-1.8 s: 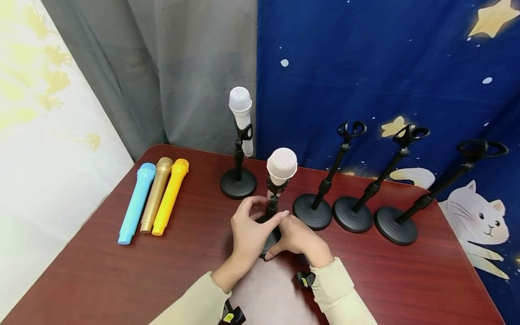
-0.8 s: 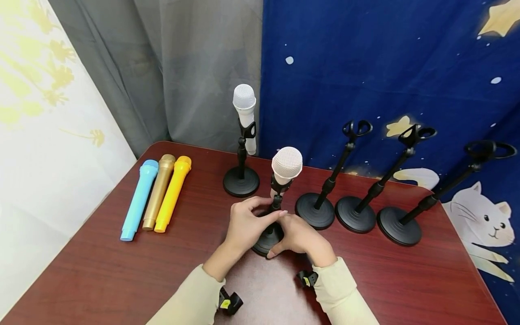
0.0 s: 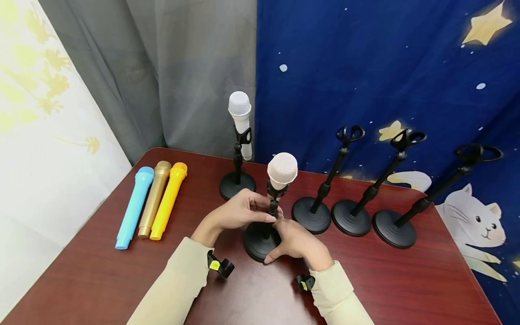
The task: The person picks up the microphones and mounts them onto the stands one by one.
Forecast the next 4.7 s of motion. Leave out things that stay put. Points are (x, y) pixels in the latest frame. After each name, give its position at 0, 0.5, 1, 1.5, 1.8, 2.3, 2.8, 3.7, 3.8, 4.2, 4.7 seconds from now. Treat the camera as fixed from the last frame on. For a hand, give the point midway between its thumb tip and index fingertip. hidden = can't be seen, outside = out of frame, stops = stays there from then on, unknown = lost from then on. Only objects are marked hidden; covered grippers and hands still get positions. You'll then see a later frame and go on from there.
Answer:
pale pink microphone: (281, 175) (281, 175) (281, 175) (281, 175) (281, 175) (281, 175) (282, 169) (284, 142) stops
black microphone stand: (271, 213) (271, 213) (271, 212) (271, 216) (270, 219) (270, 219) (271, 211) (276, 180) stops
left hand: (272, 217) (274, 213) (274, 214) (267, 224) (257, 243) (260, 246) (262, 239) (265, 211) (266, 208) (265, 205) (230, 205)
right hand: (261, 241) (261, 242) (260, 241) (260, 244) (263, 244) (264, 245) (265, 239) (267, 210) (268, 207) (268, 204) (277, 210)

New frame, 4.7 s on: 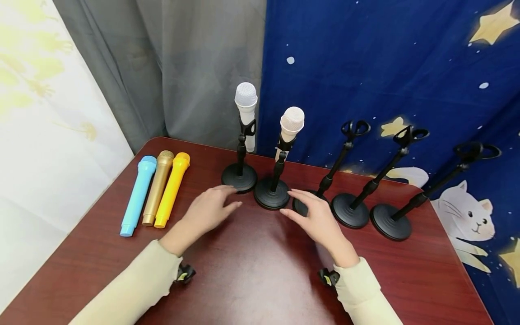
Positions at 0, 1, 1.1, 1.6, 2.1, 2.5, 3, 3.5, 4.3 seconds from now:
yellow microphone: (171, 189) (176, 179) (176, 183) (180, 187) (183, 178) (192, 175) (208, 172) (222, 159) (266, 122)
black microphone stand: (328, 179) (328, 179) (328, 179) (328, 179) (328, 179) (329, 182) (327, 191) (319, 203) (293, 208)
left hand: (234, 197) (174, 184) (173, 184) (176, 189) (183, 175) (193, 170) (211, 168) (231, 161) (273, 127)
right hand: (280, 202) (343, 181) (341, 180) (332, 173) (318, 172) (316, 179) (312, 190) (302, 204) (277, 210)

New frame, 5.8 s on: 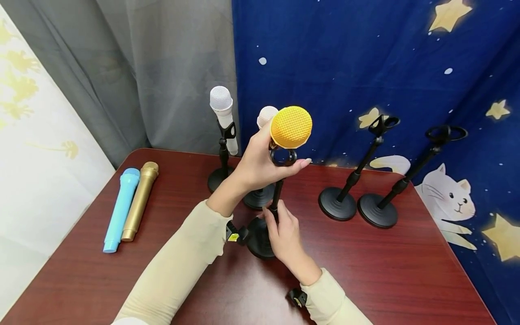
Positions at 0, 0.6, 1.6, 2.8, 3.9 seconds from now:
yellow microphone: (289, 135) (288, 155) (286, 142) (281, 143) (280, 141)
left hand: (298, 144) (296, 151) (298, 156) (290, 151) (274, 214)
right hand: (260, 209) (260, 209) (259, 209) (256, 240) (259, 240)

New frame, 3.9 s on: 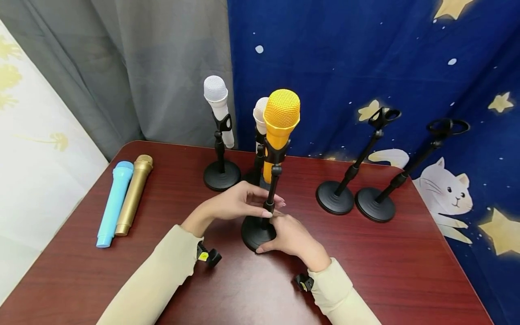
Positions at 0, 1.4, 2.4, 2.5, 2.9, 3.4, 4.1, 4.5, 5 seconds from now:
yellow microphone: (277, 135) (277, 135) (272, 156) (273, 156) (272, 165) stops

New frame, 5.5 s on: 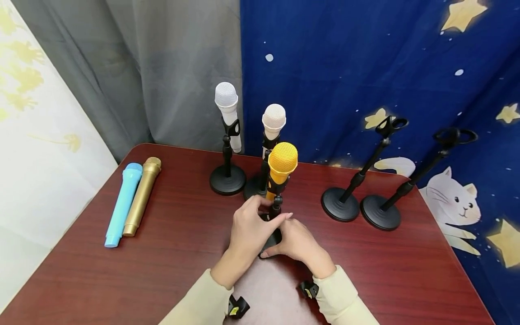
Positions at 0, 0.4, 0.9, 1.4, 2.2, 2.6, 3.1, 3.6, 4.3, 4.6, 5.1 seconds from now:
yellow microphone: (279, 171) (279, 171) (279, 171) (279, 171) (283, 175) (301, 178) (311, 168) (315, 150) (318, 137) stops
black microphone stand: (275, 209) (275, 210) (275, 210) (275, 209) (276, 214) (292, 217) (301, 206) (305, 186) (308, 172) stops
left hand: (276, 211) (276, 210) (276, 211) (276, 212) (263, 243) (275, 248) (283, 240) (286, 221) (290, 201) (289, 203) (262, 196)
right hand: (261, 239) (262, 242) (260, 238) (261, 240) (262, 242) (276, 247) (283, 238) (288, 217) (291, 201) (293, 199) (309, 190)

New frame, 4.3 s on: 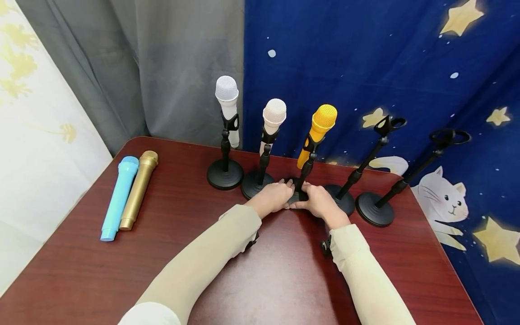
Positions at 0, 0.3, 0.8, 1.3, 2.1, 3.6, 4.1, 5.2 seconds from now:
gold microphone: (138, 190) (138, 190) (138, 190) (138, 190) (146, 169) (164, 179) (180, 159) (284, 124)
black microphone stand: (356, 174) (356, 174) (356, 174) (356, 174) (356, 174) (356, 179) (352, 194) (286, 207)
left hand: (287, 197) (287, 199) (261, 192) (160, 173) (141, 178) (160, 170) (176, 155) (275, 134)
right hand: (289, 197) (291, 196) (308, 187) (351, 178) (371, 166) (346, 176) (341, 195) (272, 211)

